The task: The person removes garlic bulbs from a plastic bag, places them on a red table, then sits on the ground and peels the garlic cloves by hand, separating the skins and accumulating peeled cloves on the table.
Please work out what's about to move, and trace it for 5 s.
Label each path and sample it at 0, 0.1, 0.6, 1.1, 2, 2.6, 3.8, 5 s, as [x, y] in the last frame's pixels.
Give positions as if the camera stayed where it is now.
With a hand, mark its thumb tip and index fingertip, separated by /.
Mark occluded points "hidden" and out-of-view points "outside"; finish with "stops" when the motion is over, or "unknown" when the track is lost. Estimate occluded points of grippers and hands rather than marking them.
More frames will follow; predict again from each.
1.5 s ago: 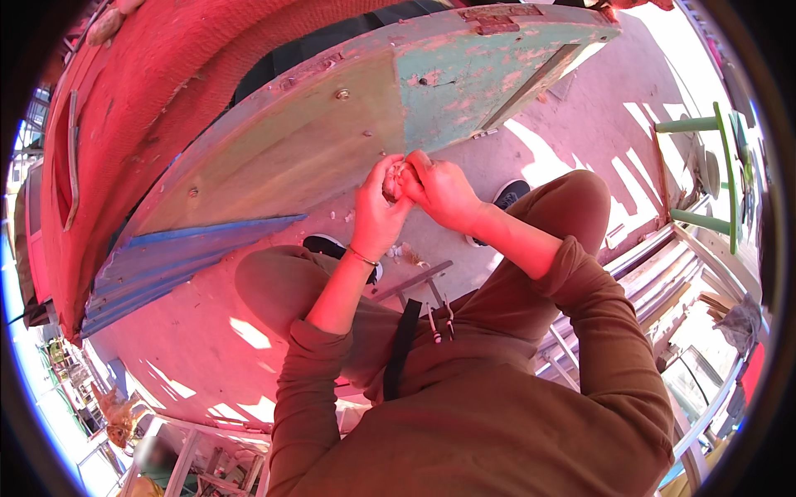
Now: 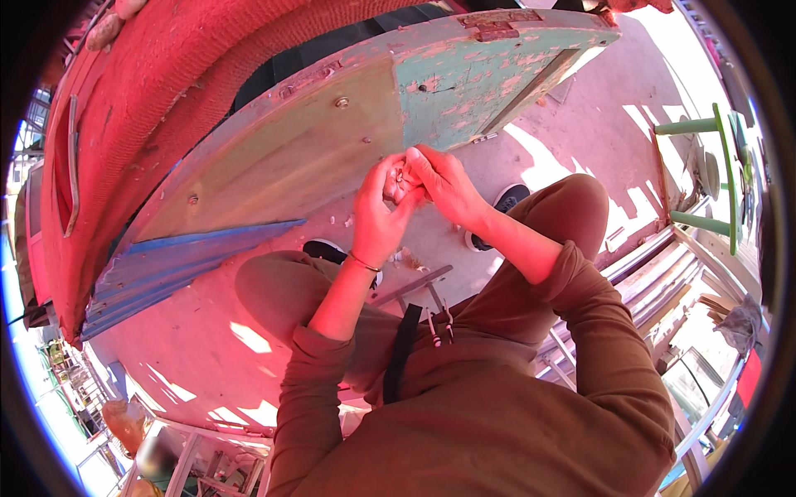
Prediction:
garlic clove: hidden hidden hidden [427, 168] [460, 121] outside hidden hidden
left hand: [417, 189]/[402, 155] [411, 185]/[396, 152] [410, 185]/[403, 161] [413, 184]/[400, 166] [418, 192]/[394, 173] [412, 197]/[400, 170] [415, 186]/[414, 169] [411, 178]/[398, 170]
right hand: [408, 160]/[410, 173] [404, 163]/[408, 173] [409, 156]/[409, 168] [405, 161]/[411, 171] [406, 112]/[412, 102] unknown

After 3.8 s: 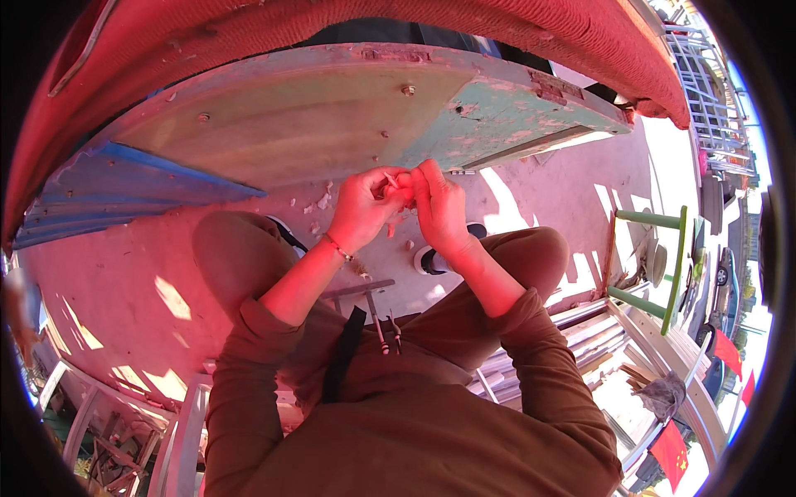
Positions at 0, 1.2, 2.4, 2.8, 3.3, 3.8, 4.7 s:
partly split garlic bulb: [396, 189] [399, 183] [406, 193] [412, 187] [395, 186] stops
left hand: [407, 193]/[409, 178] [408, 185]/[398, 173] [411, 190]/[402, 184] [412, 188]/[404, 178] [401, 185]/[404, 182] [413, 184]/[398, 192] [409, 185]/[403, 191]
right hand: [414, 177]/[416, 183] [417, 170]/[418, 177] [415, 177]/[422, 183] [424, 169]/[419, 179] [429, 161]/[413, 173] [416, 169]/[411, 175] [424, 167]/[412, 180]

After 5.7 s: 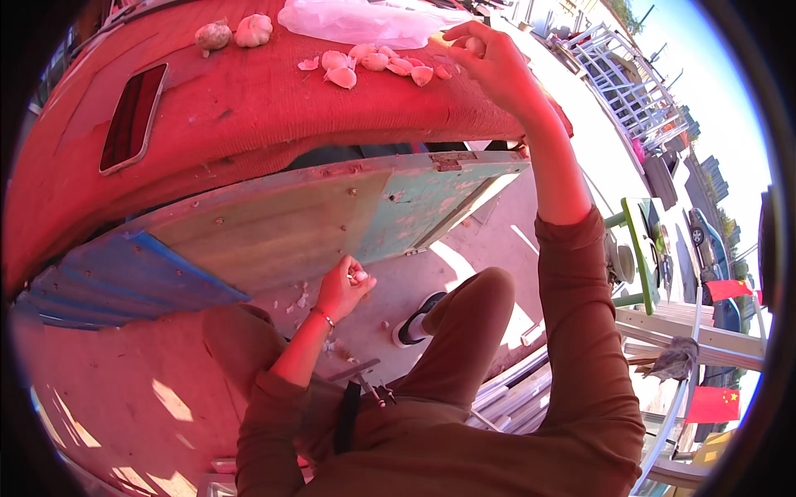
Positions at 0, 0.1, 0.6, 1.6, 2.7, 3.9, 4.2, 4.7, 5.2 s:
garlic clove: [474, 46] [417, 48] hidden hidden hidden hidden hidden hidden hidden
left hand: [374, 281]/[358, 275] [371, 282]/[356, 275] [373, 282]/[363, 274] [365, 276]/[355, 270] [378, 288]/[366, 286] [374, 296]/[365, 294] [373, 300]/[364, 299] [378, 297]/[363, 297] [369, 295]/[357, 275]
right hand: [453, 50]/[453, 42] [426, 40]/[429, 27] [382, 260]/[382, 251] [372, 261]/[373, 254] [368, 264]/[369, 273] [369, 268]/[369, 281] [363, 286]/[364, 291] [372, 271]/[373, 282] [445, 168]/[443, 175]

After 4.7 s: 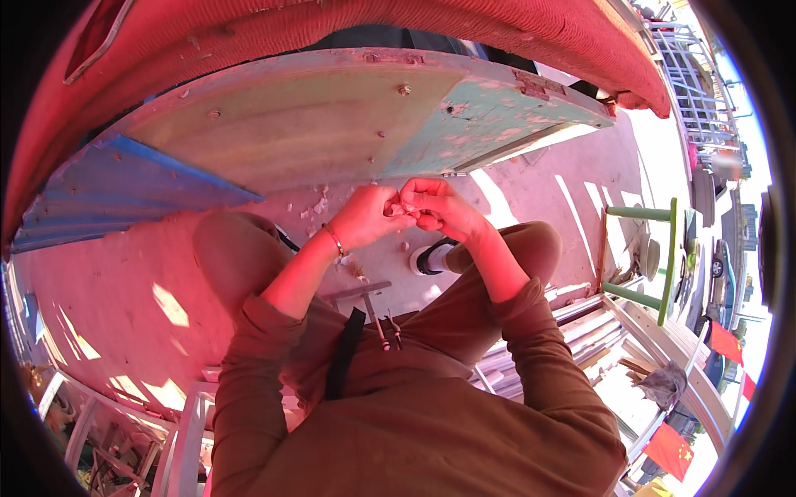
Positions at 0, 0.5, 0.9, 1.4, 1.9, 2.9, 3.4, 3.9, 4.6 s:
large white garlic bulb: hidden outside outside outside outside [386, 186] [375, 198] [371, 206] [373, 193]
garlic clove: hidden [581, 118] outside hidden hidden hidden hidden hidden hidden
left hand: [410, 222]/[393, 217] [399, 216]/[389, 190] [398, 210]/[389, 201] [404, 184]/[418, 182] outside [405, 211]/[396, 163] [387, 212]/[389, 183] [386, 222]/[388, 204] [387, 209]/[382, 176]
right hand: [410, 190]/[409, 203] [555, 94]/[546, 101] outside [466, 212]/[463, 180] [404, 186]/[396, 204] [407, 182]/[411, 185] [395, 196]/[400, 199] [387, 202]/[393, 207] [396, 183]/[405, 184]

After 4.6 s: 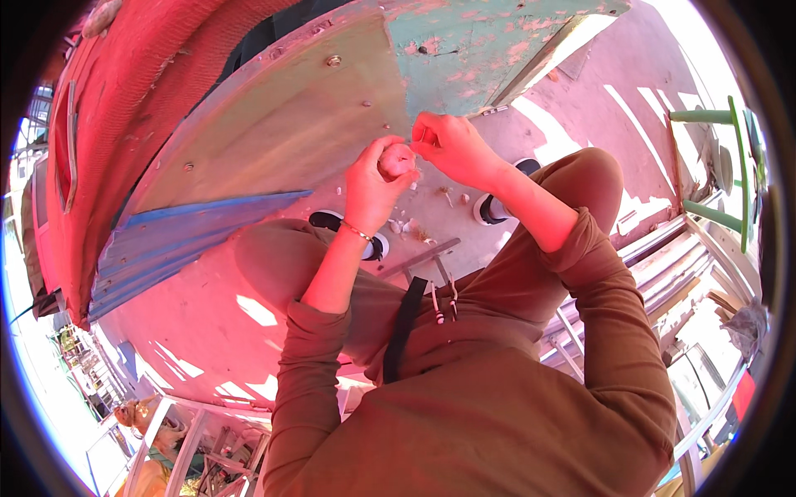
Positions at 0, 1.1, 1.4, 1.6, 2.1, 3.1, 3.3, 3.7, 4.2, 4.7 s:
large white garlic bulb: [397, 160] [395, 159] [395, 161] [391, 159] [383, 152] [386, 145] [384, 145] [372, 146] [368, 142] [389, 150]
left hand: [414, 173]/[399, 141] [409, 168]/[399, 134] [414, 166]/[397, 134] [412, 165]/[393, 134] [403, 160]/[382, 135] [371, 138]/[390, 139] [364, 132]/[386, 134] [359, 129]/[376, 129] [379, 144]/[372, 121] [397, 153]/[397, 128]
right hand: [413, 144]/[424, 142] [402, 151]/[408, 149] [402, 146]/[406, 155] [404, 148]/[411, 149] [411, 139]/[420, 140] [385, 148]/[398, 147] [387, 150]/[397, 145] [401, 138]/[391, 139] [413, 131]/[402, 128] [389, 143]/[405, 132]

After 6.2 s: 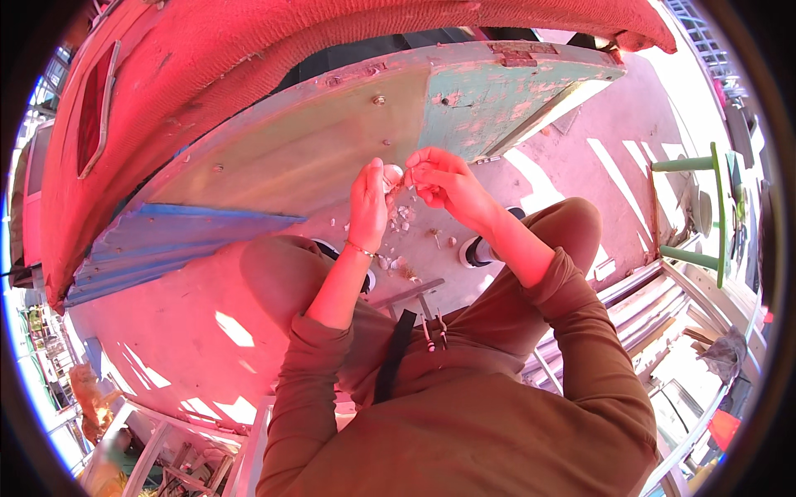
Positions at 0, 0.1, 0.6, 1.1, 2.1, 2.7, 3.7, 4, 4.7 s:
large white garlic bulb: [391, 178] [392, 176] [408, 182] [407, 180] [413, 187] [415, 186] [412, 184] [415, 194] [419, 186]
garlic clove: [417, 175] [421, 173] outside outside stops
garlic clove: hidden hidden hidden hidden hidden hidden [435, 164] [538, 40] outside
left hand: [373, 159]/[395, 180] [373, 160]/[395, 181] [392, 163]/[409, 185] [392, 160]/[412, 184] [403, 174]/[411, 189] [403, 173]/[411, 189] [400, 166]/[417, 182] [410, 173]/[416, 190] [398, 159]/[432, 182]
right hand: [416, 167]/[410, 167] [419, 168]/[412, 169] outside unknown

